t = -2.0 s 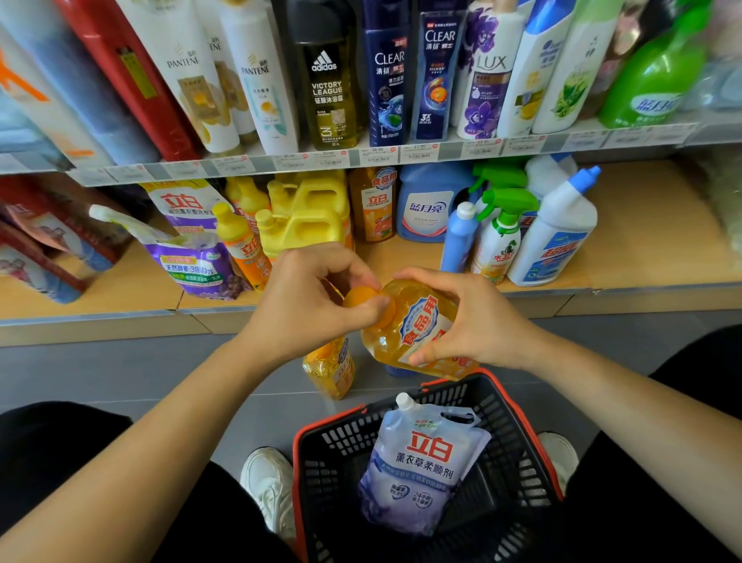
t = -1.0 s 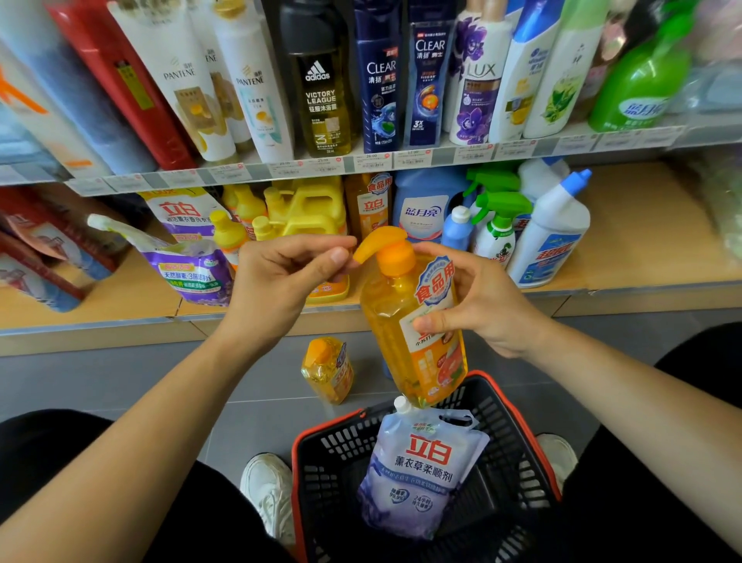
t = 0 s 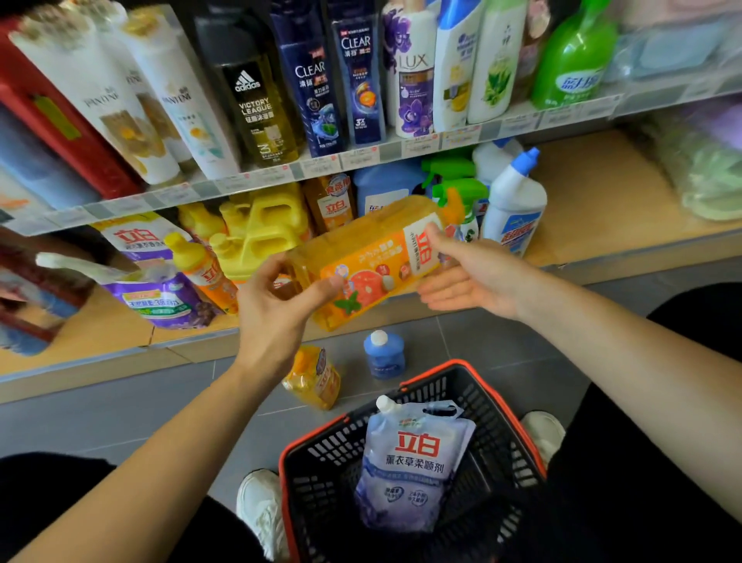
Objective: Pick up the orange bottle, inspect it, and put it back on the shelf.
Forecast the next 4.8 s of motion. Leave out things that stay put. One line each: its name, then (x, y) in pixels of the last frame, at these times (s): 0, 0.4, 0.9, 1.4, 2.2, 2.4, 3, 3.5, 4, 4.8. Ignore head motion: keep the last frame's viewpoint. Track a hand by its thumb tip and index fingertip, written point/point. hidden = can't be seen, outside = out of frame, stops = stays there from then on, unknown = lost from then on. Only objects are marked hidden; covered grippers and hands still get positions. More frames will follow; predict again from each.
orange dish soap pump bottle: (371, 261) (357, 296) (386, 295) (375, 284) (383, 278) (383, 276) (406, 239) (360, 263) (333, 317) (354, 363)
blue detergent bottle with white cap: (385, 354) (385, 354) (385, 354) (385, 354) (385, 354) (385, 354) (385, 354) (385, 354) (372, 352) (409, 348)
left hand: (340, 279)/(317, 279) (360, 306)/(333, 261) (362, 298)/(358, 249) (335, 275)/(327, 285) (320, 281)/(323, 247) (335, 290)/(315, 230) (377, 332)/(382, 324) (292, 278)/(300, 280) (315, 289)/(311, 276) (347, 354)/(343, 331)
right hand: (421, 231)/(422, 268) (370, 337)/(355, 257) (369, 323)/(367, 253) (370, 319)/(371, 248) (380, 297)/(383, 245) (381, 286)/(387, 242) (406, 222)/(443, 178) (389, 263)/(404, 258) (365, 338)/(363, 320) (408, 333)/(411, 328)

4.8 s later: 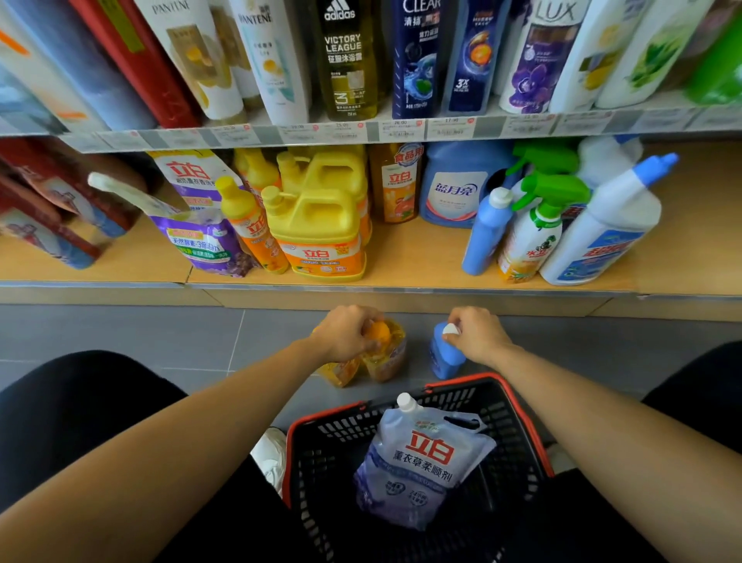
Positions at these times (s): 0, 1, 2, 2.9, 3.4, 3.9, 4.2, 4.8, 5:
orange dish soap pump bottle: (397, 183) (382, 176) (380, 178) (458, 273) hidden hidden hidden hidden hidden
left hand: (381, 343)/(381, 317) (355, 217)/(341, 183) (357, 219)/(342, 184) (406, 216)/(405, 196) (427, 282)/(466, 234) (415, 278)/(412, 211) (404, 313)/(402, 300) (407, 292)/(425, 242) (393, 269)/(399, 207)
right hand: (449, 333)/(454, 329) (385, 202)/(415, 167) (374, 187)/(404, 160) (429, 275)/(447, 219) (479, 360)/(423, 306) (450, 360)/(424, 302) (423, 376)/(417, 293) (430, 342)/(433, 258) (438, 333)/(438, 258)

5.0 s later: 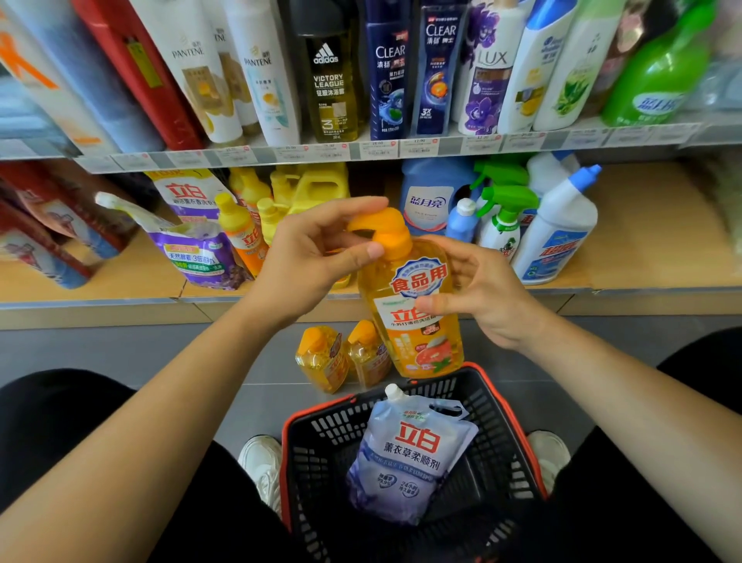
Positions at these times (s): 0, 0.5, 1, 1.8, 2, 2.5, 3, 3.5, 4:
orange dish soap pump bottle: (412, 300) (420, 294) (420, 291) (425, 279) (431, 264) (429, 239) (409, 267) (410, 298) (400, 298)
left hand: (376, 246)/(379, 199) (353, 223)/(357, 230) (366, 238)/(366, 217) (386, 263)/(383, 227) (410, 323)/(399, 271) (414, 311)/(391, 283) (400, 285)/(368, 234) (417, 280)/(411, 238) (382, 260)/(393, 223)
right hand: (416, 305)/(413, 245) (416, 301)/(419, 240) (413, 303)/(421, 238) (432, 270)/(433, 227) (448, 244)/(447, 219) (482, 196)/(464, 204) (434, 261)/(456, 206) (414, 329)/(404, 264) (406, 323)/(401, 265)

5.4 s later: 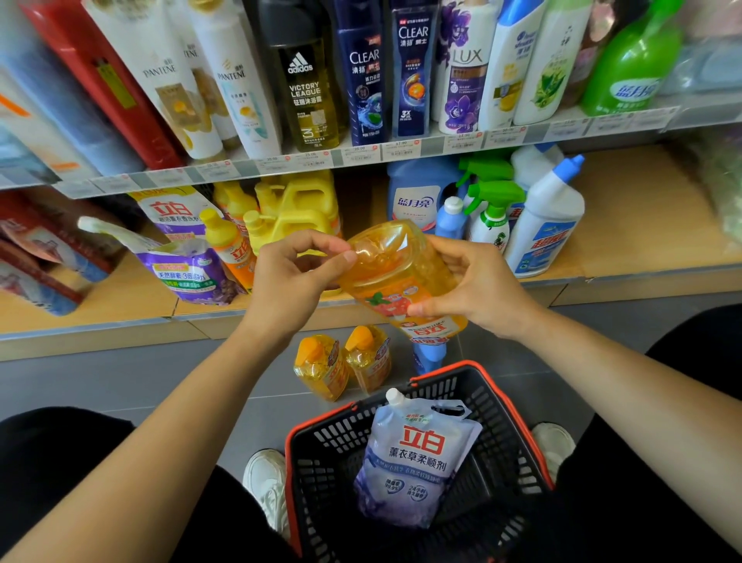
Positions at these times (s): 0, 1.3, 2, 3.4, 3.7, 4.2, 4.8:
orange dish soap pump bottle: (321, 366) (321, 366) (321, 366) (301, 333) (319, 287) (364, 255) (375, 233)
orange dish soap pump bottle: (402, 282) (418, 234) (349, 259) (366, 219) (366, 214) (351, 164) (351, 164)
left hand: (349, 252)/(347, 252) (364, 297)/(359, 310) (372, 237)/(360, 244) (311, 319)/(292, 311) (324, 275)/(312, 261) (363, 233)/(356, 219) (368, 349)/(352, 351)
right hand: (409, 308)/(406, 240) (440, 235)/(429, 242) (383, 288)/(393, 229) (365, 234)/(377, 197) (372, 245)/(380, 216) (368, 281)/(368, 227) (372, 248)/(384, 209)

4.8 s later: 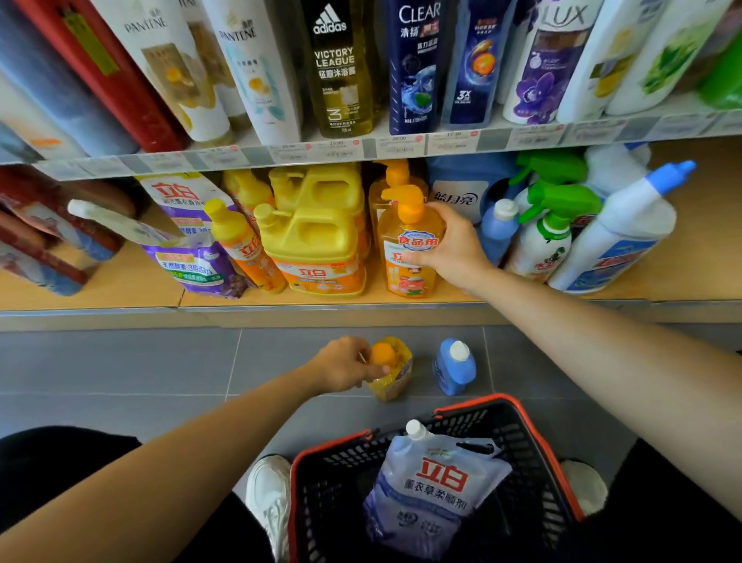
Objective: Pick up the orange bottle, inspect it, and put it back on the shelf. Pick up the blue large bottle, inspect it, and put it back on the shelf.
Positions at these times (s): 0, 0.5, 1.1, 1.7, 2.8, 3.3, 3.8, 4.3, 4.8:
orange dish soap pump bottle: (391, 368) (366, 369) (404, 306) (404, 254) (400, 248) stops
orange dish soap pump bottle: (409, 244) (393, 239) (395, 181) stops
blue detergent bottle with white cap: (497, 231) (497, 231) (497, 231) (497, 231) (487, 251) (468, 263) (441, 293) (440, 406) (453, 381)
left hand: (388, 370)/(370, 370) (384, 347)/(352, 352) (412, 278)/(384, 281) (355, 267)/(339, 204) (358, 258)/(345, 210) (428, 302)/(418, 258) (450, 303)/(444, 255) (432, 355)/(457, 331) (470, 385)/(451, 337)
right hand: (402, 256)/(419, 208) (410, 283)/(427, 255) (395, 328)/(406, 263) (396, 268)/(415, 221) (506, 222)/(494, 214) (485, 232)/(483, 224) (457, 239)/(454, 208) (478, 294)/(491, 291) (477, 288)/(502, 309)

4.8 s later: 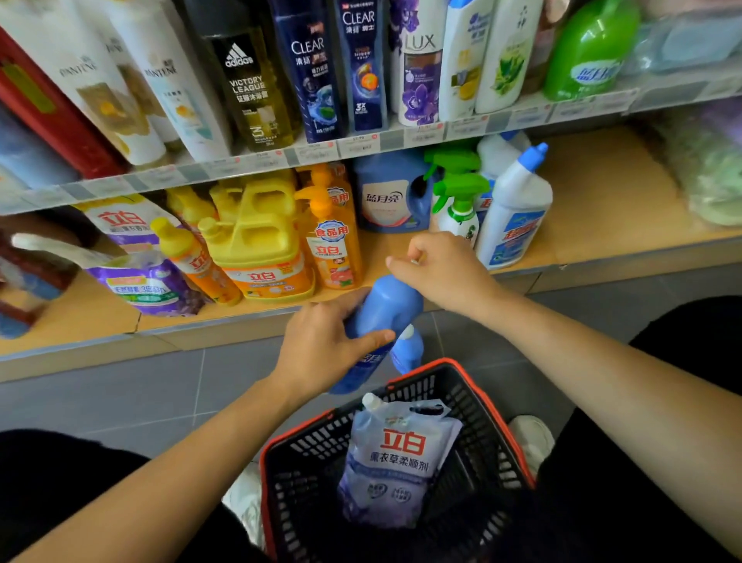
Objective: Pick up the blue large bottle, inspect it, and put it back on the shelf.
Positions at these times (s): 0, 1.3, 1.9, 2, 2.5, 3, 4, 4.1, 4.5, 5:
blue detergent bottle with white cap: (373, 329) (359, 268) (334, 243) (332, 243) (326, 238) (326, 237) (393, 251) (386, 264) (360, 285) (357, 299)
left hand: (391, 334)/(378, 302) (353, 268)/(352, 246) (300, 239)/(298, 217) (296, 235)/(292, 217) (281, 226)/(269, 194) (276, 224)/(261, 220) (348, 274)/(350, 256) (346, 264)/(349, 250) (345, 272)/(341, 280) (367, 284)/(343, 290)
right hand: (391, 258)/(414, 273) (383, 317)/(377, 288) (377, 295)/(387, 246) (376, 292)/(386, 245) (392, 252)/(383, 227) (378, 286)/(389, 223) (395, 261)/(398, 217) (383, 279)/(380, 233) (365, 311)/(354, 256) (366, 319)/(354, 271)

